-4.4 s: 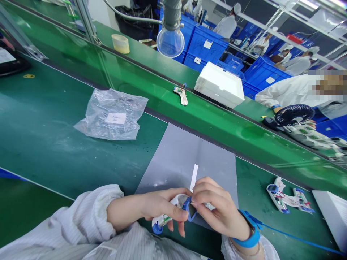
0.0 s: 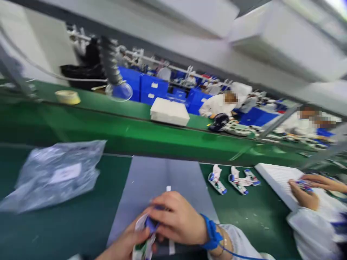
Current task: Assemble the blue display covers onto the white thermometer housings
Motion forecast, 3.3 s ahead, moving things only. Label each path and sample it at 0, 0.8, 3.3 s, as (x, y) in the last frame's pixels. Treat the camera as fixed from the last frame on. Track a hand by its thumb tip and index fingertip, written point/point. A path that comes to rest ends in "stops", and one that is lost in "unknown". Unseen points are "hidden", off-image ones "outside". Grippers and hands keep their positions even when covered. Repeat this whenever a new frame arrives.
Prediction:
white thermometer housing with blue display cover: (145, 235) (138, 236) (201, 173)
left hand: (152, 224)/(160, 212) (147, 227)/(159, 214) (232, 216)/(198, 162)
right hand: (154, 233)/(147, 219) (159, 226)/(152, 223) (245, 162)/(212, 169)

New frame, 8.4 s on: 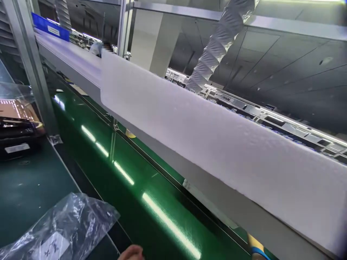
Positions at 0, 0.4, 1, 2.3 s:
clear plastic bag with white label: (62, 233) (62, 233) (36, 254) hidden
white foam tray of blue parts: (222, 144) (222, 144) (222, 144) (206, 136)

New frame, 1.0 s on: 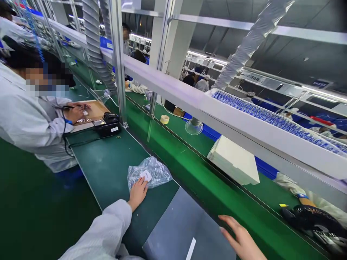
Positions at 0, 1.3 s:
clear plastic bag with white label: (149, 174) (163, 188)
white foam tray of blue parts: (277, 130) (256, 124)
left hand: (147, 189)/(149, 184) (205, 93)/(203, 100)
right hand: (222, 230)/(217, 221) outside

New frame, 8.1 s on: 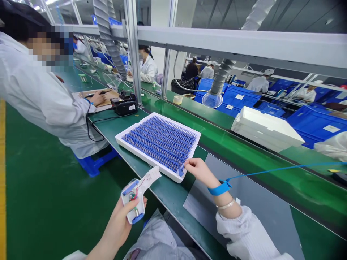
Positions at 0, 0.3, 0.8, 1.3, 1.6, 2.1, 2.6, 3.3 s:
open white thermometer housing with wiring: (137, 196) (177, 201) (196, 206) (200, 197) (202, 203) (203, 204) (214, 211) outside
small blue plastic part with spring: (182, 170) (190, 210) (209, 218) (213, 210) (215, 206) (213, 207) (227, 224) hidden
left hand: (141, 196)/(137, 185) (176, 209)/(178, 183) (207, 214)/(196, 188) (210, 207)/(198, 183) (215, 208)/(200, 188) (215, 209)/(201, 189) (229, 220)/(209, 192) (260, 254)/(260, 246)
right hand: (186, 167)/(186, 173) (195, 198)/(194, 209) (210, 206)/(211, 216) unknown

